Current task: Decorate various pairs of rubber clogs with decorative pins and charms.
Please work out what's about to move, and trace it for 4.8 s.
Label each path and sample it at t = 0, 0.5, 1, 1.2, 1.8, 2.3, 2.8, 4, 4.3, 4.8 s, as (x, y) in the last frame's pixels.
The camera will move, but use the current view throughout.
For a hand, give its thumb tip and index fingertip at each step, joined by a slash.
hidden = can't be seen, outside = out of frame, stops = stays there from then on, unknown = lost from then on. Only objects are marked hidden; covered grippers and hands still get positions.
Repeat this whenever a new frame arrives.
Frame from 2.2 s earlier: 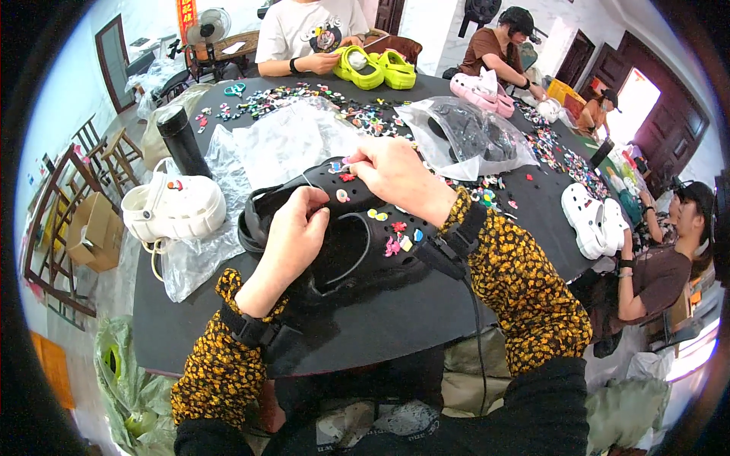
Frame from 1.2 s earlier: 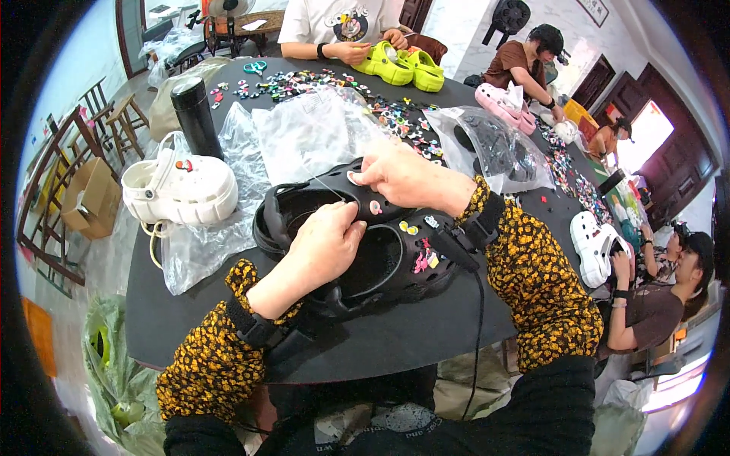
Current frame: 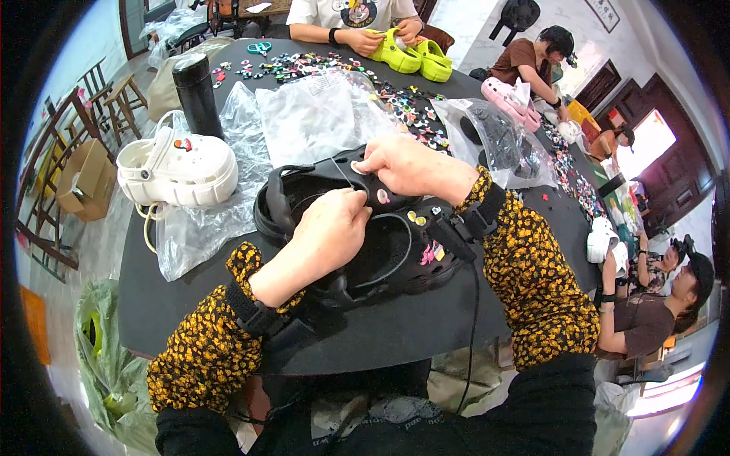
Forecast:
pair of black clogs with charms: (356, 228) (357, 227) (356, 229) (355, 229) (355, 229) (350, 230) (351, 224) (344, 217) (401, 234) (553, 209)
left hand: (366, 208)/(352, 210) (376, 193)/(357, 204) (367, 193)/(352, 201) (366, 193)/(351, 202) (365, 196)/(352, 205) (362, 199)/(356, 202) (359, 197)/(352, 192) (259, 152)/(283, 139) (271, 164)/(290, 149) (340, 197)/(344, 194)
right hand: (373, 175)/(358, 170) (373, 156)/(371, 153) (372, 158)/(369, 155) (375, 164)/(365, 159) (375, 177)/(358, 179) (373, 182)/(355, 185) (381, 164)/(359, 163) (370, 205)/(367, 191) (456, 217)/(456, 206) (590, 204)/(588, 191)

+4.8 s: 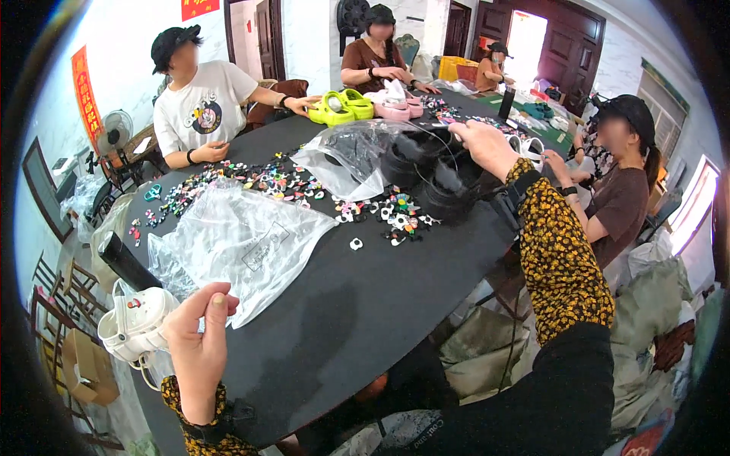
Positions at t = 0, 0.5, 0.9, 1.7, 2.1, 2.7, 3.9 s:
pair of black clogs with charms: (439, 171) (454, 175) stops
pair of black clogs with colorful charms: (356, 153) (356, 153) (356, 153) (370, 147) (362, 149) (311, 173) (246, 268)
clear plastic shoe bag: (351, 160) (351, 160) (351, 160) (360, 156) (358, 156) (301, 163) (253, 277)
left hand: (214, 292)/(222, 287) (252, 299)/(255, 296) (251, 301)/(254, 297) (252, 299)/(252, 295) (252, 294)/(253, 290) (235, 291)/(230, 272) (264, 326)/(242, 298)
right hand: (463, 142)/(453, 134) (425, 190)/(421, 184) (391, 203)/(386, 195) (358, 167)/(359, 136) (367, 129)/(370, 132) (322, 76)/(311, 81) (309, 292)/(281, 264)

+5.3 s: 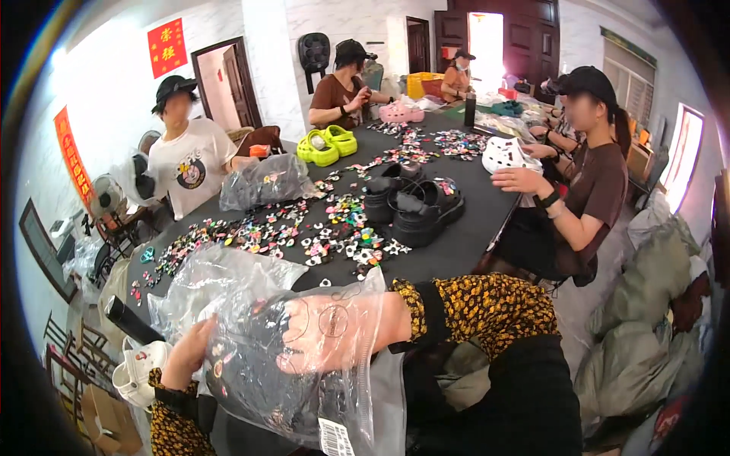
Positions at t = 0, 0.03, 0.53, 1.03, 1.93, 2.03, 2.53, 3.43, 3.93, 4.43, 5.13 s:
pair of black clogs with colorful charms: (279, 365) (282, 363) (292, 363) (280, 352) (345, 323) (350, 321) (351, 322) (367, 302) (277, 321) (270, 330) (273, 334)
clear plastic shoe bag: (306, 365) (308, 363) (319, 363) (261, 339) (222, 304) (229, 304) (217, 313) (228, 302) (212, 291) stops
left hand: (210, 317)/(221, 327) (215, 319)/(227, 330) (228, 333)/(235, 333) (163, 303)/(168, 312) (139, 276)/(138, 277) (151, 279)/(142, 275) (190, 338)/(195, 361) (179, 324)/(184, 330) (184, 323)/(177, 318) (232, 345)/(226, 332) (245, 342)/(238, 325)
right hand: (308, 361)/(294, 351) (312, 364)/(297, 354) (335, 367)/(313, 365) (351, 367)/(345, 363) (404, 323)/(396, 315) (409, 326)/(399, 316) (396, 326)/(386, 308) (400, 297)/(416, 265) (305, 345)/(316, 318) (273, 361)/(285, 335) (305, 272)/(304, 273)

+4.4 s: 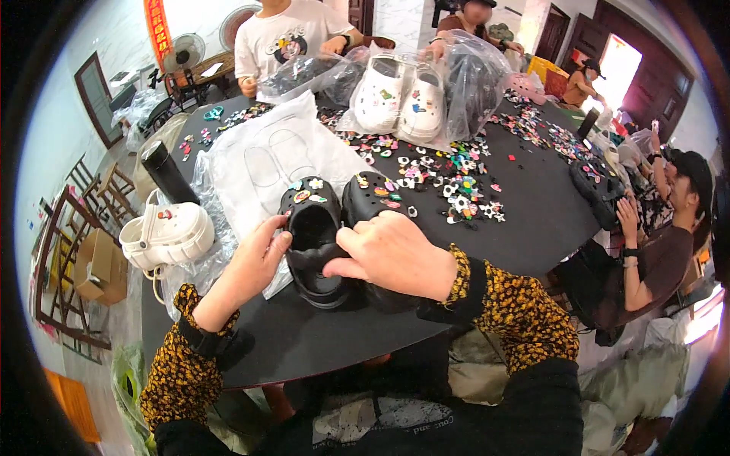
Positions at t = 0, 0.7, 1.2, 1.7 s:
pair of black clogs with colorful charms: (344, 239) (345, 245) (335, 249) (314, 249)
left hand: (284, 237)/(281, 220) (308, 242)/(307, 219) (335, 241)/(322, 232) (298, 242)/(292, 235)
right hand: (332, 275)/(360, 251) (406, 191)/(402, 192) (395, 236)/(387, 220) (379, 261)/(366, 241)

